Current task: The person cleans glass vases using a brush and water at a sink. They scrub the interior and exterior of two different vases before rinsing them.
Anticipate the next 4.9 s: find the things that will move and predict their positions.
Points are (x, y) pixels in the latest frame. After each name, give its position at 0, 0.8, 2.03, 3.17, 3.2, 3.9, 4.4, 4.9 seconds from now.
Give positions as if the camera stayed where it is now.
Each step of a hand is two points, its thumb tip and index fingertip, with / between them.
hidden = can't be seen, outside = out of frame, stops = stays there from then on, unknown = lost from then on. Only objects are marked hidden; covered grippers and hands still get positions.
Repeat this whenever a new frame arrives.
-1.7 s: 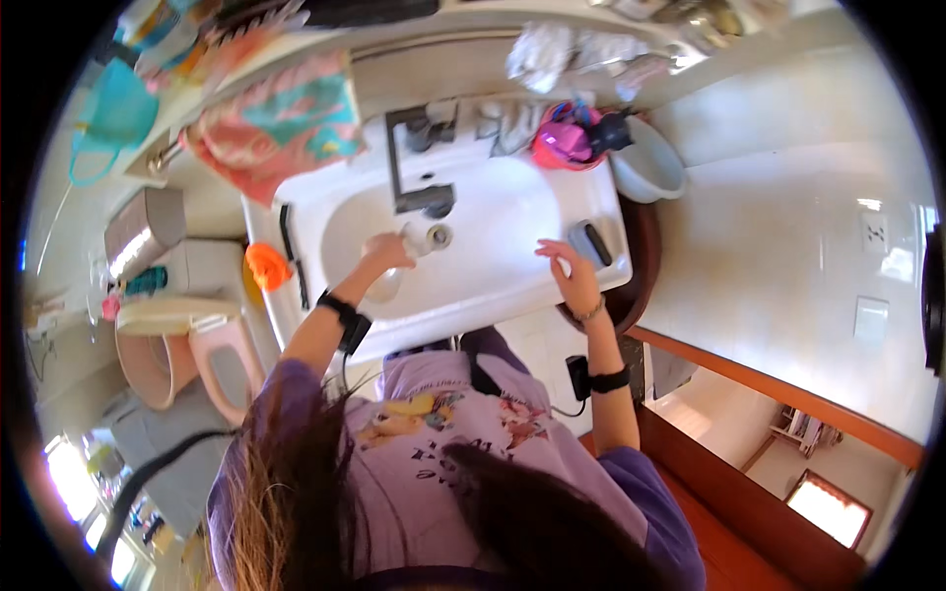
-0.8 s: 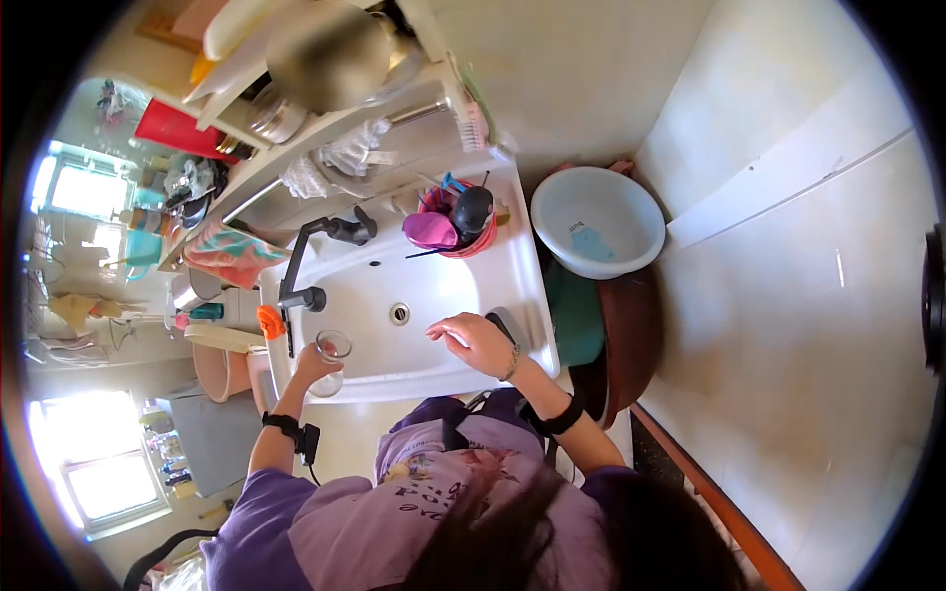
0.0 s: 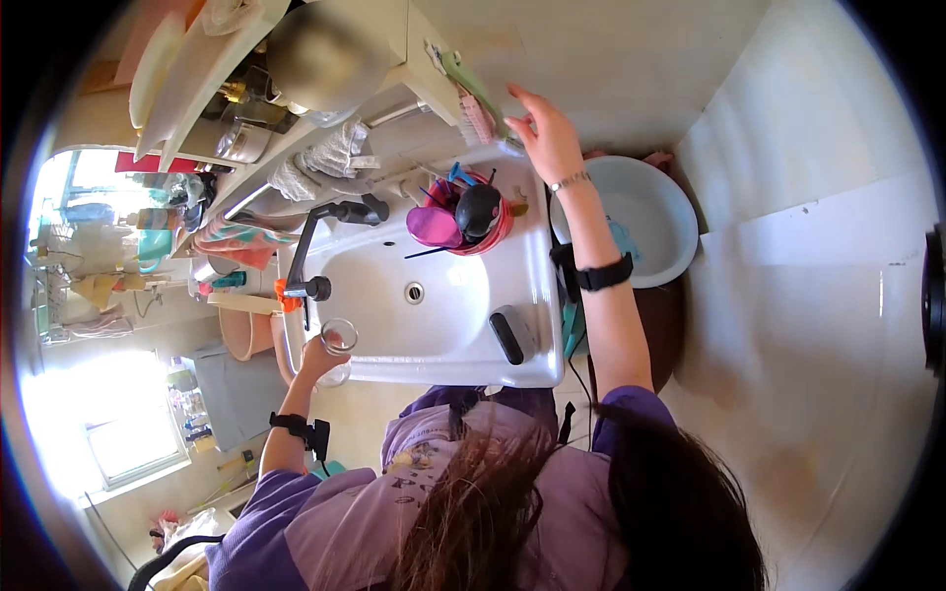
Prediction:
clear glass vase: (334, 355) (347, 356) (374, 304) (387, 300) (386, 301) (372, 316) (362, 308) (359, 313)
green long-handled brush: (476, 93) (584, 80) (404, 219) (357, 320) (361, 320) (337, 329) (380, 329) (334, 347)
left hand: (347, 357)/(335, 342) (357, 357)/(347, 341) (381, 313)/(381, 293) (400, 316)/(396, 288) (400, 317)/(395, 288) (381, 330)/(383, 305) (375, 315)/(371, 293) (368, 326)/(372, 304)
right hand: (513, 117)/(512, 103) (564, 101)/(558, 86) (404, 215)/(406, 189) (385, 312)/(384, 317) (389, 309)/(386, 313) (350, 322)/(362, 328) (408, 324)/(398, 322) (347, 347)/(358, 348)

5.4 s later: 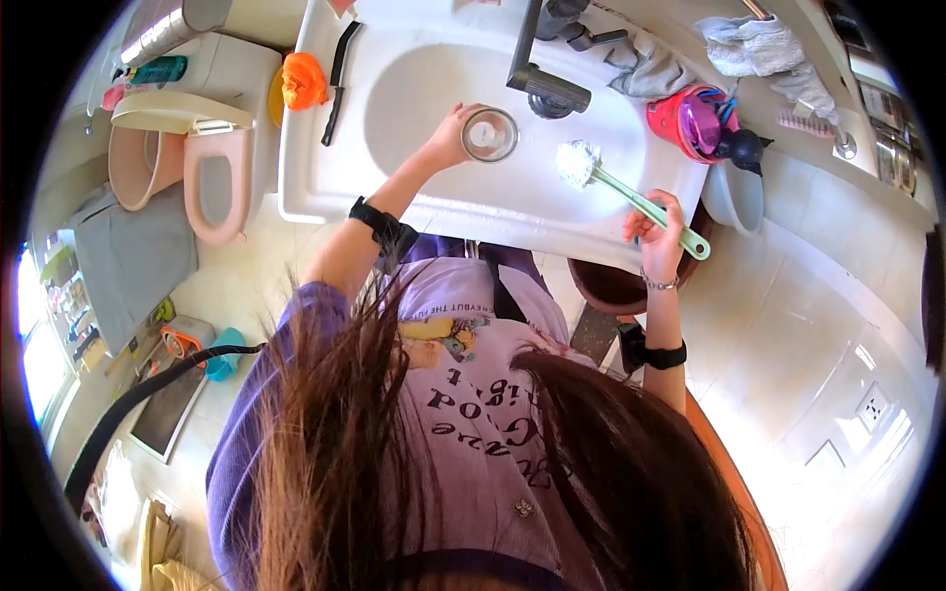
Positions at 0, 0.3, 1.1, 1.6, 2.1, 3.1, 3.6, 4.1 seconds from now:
clear glass vase: (479, 134) (493, 136) (492, 127) (480, 140) (484, 146) (484, 158) (484, 156) (475, 145)
green long-handled brush: (631, 195) (599, 188) (586, 151) (579, 187) (555, 192) (568, 198) (570, 192) (558, 202)
left hand: (495, 150)/(498, 117) (506, 153)/(512, 126) (516, 147)/(518, 112) (508, 153)/(506, 128) (515, 158)/(507, 133) (510, 170)/(505, 145) (510, 173)/(506, 143) (498, 162)/(507, 143)
right hand: (674, 206)/(646, 198) (625, 214)/(614, 207) (630, 161)/(606, 151) (597, 220)/(611, 217) (563, 220)/(571, 233) (588, 230)/(595, 229) (585, 216)/(595, 219) (565, 223)/(577, 236)

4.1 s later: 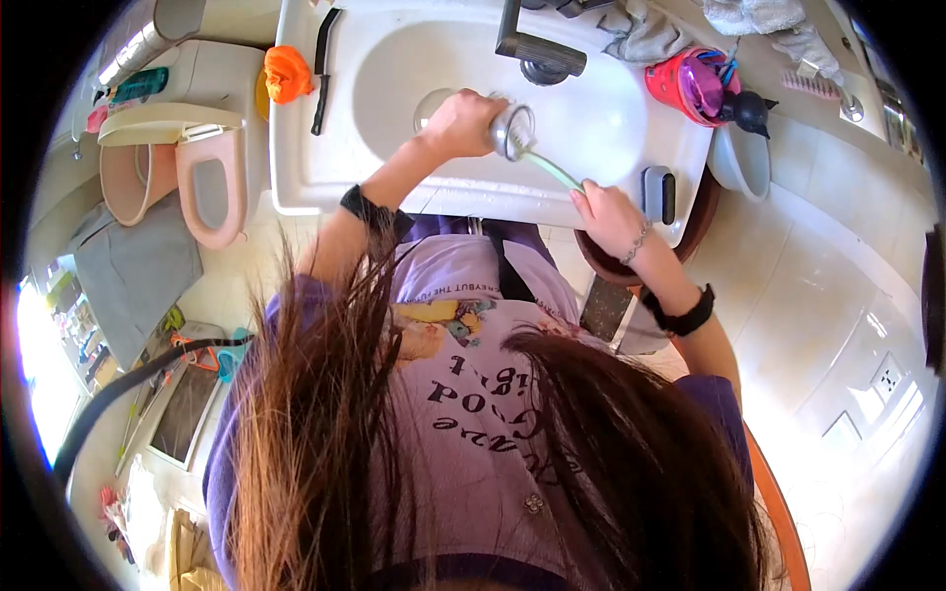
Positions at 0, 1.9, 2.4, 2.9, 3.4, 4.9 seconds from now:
clear glass vase: (467, 121) (473, 102) (469, 101) (471, 102) stops
green long-handled brush: (559, 173) (545, 143) (562, 116) (563, 120) (561, 149) (569, 141)
left hand: (493, 137)/(500, 117) (492, 113)/(503, 99) (497, 111)/(495, 93) (501, 114)/(500, 96) (501, 106)/(509, 93) (501, 108)/(507, 95)
right hand: (567, 193)/(581, 206) (555, 142)/(571, 172) (580, 132)/(587, 123) (585, 135)/(586, 119) (568, 163)/(566, 175) (595, 146)/(586, 167)

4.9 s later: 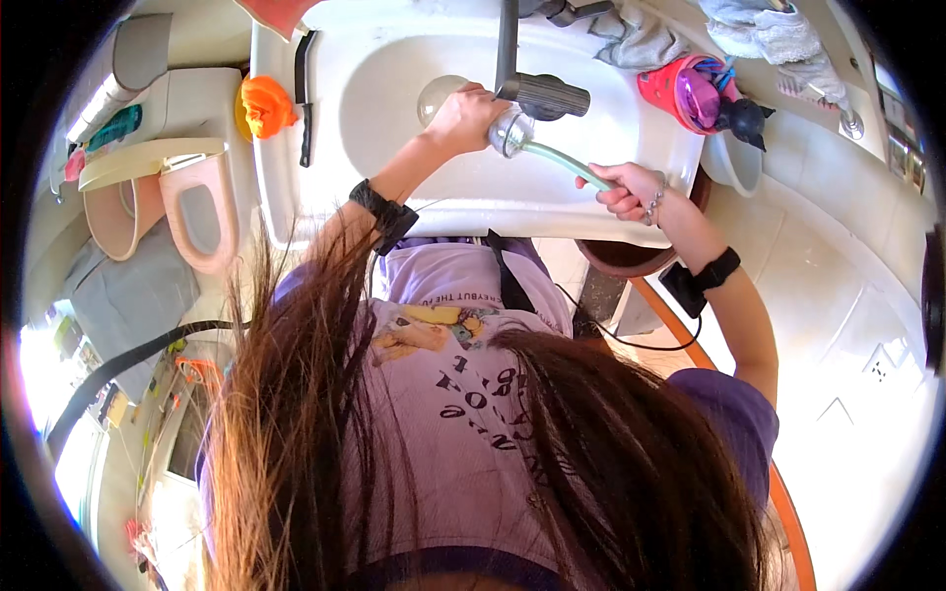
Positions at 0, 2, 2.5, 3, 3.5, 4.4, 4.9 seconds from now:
clear glass vase: (467, 117) (470, 143) (465, 119) (454, 135) (458, 165) (488, 107) (486, 102)
green long-handled brush: (565, 161) (563, 182) (568, 161) (565, 172) (576, 159) (633, 223) (626, 226)
left hand: (494, 126)/(499, 113) (500, 157)/(496, 123) (491, 124)/(497, 105) (485, 143)/(477, 117) (479, 175)/(472, 154) (508, 119)/(498, 95) (506, 117)/(494, 91)
right hand: (592, 166)/(583, 187) (588, 202)/(588, 202) (594, 192)/(590, 172) (595, 187)/(581, 180) (615, 196)/(607, 170) (650, 259)/(651, 248) (644, 261)/(644, 250)

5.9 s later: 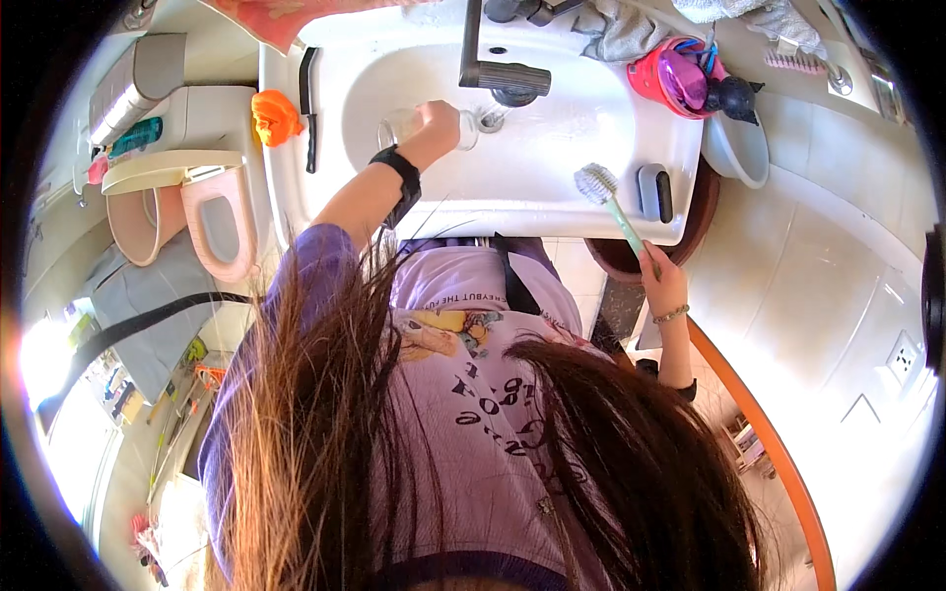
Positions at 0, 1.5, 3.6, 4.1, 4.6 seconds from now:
clear glass vase: (423, 130) (436, 119) (380, 163) (381, 164) (389, 155)
green long-handled brush: (625, 225) (628, 231) (538, 153) (542, 159) (545, 143)
left hand: (441, 141)/(439, 129) (462, 129)/(461, 113) (403, 159)/(391, 148) (406, 160)/(393, 149) (414, 154)/(405, 141)
right hand: (642, 253)/(645, 243) (646, 260)/(647, 250) (556, 178)/(572, 202) (559, 195)/(580, 213) (553, 165)/(575, 191)

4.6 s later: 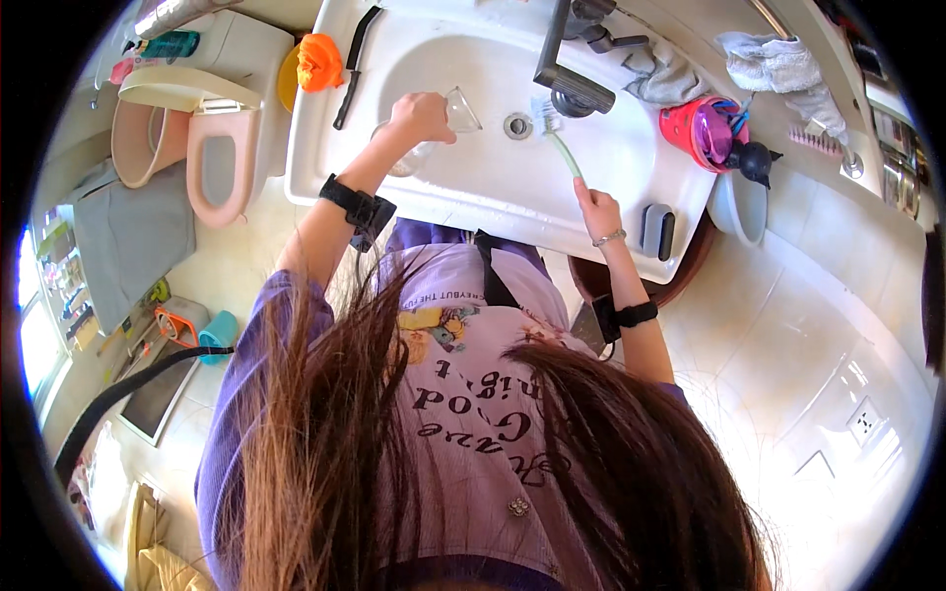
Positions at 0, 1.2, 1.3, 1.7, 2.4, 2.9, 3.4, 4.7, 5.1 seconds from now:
clear glass vase: (418, 133) (449, 136) (455, 142) (490, 172) (430, 247) (457, 250) (497, 268) (513, 283) (459, 187)
green long-handled brush: (569, 160) (666, 202) (666, 200) hidden hidden hidden hidden hidden hidden
dark faucet lever: (630, 41) (630, 41) (630, 41) (619, 40) (617, 32) (599, 36) stops
left hand: (444, 139)/(437, 124) (462, 146)/(460, 134) (465, 154)/(466, 138) (516, 195)/(510, 165) (454, 259)/(438, 217) (473, 252)/(456, 198) (497, 230)/(493, 155) (508, 284)/(504, 249) (500, 188)/(497, 151)
right hand: (573, 182)/(585, 211) (669, 237)/(676, 226) (672, 232)/(676, 222) (631, 39)/(650, 39) (619, 39)/(637, 19) (649, 37)/(648, 21) (483, 221)/(505, 156) (596, 165)/(476, 127) (568, 77)/(494, 27)

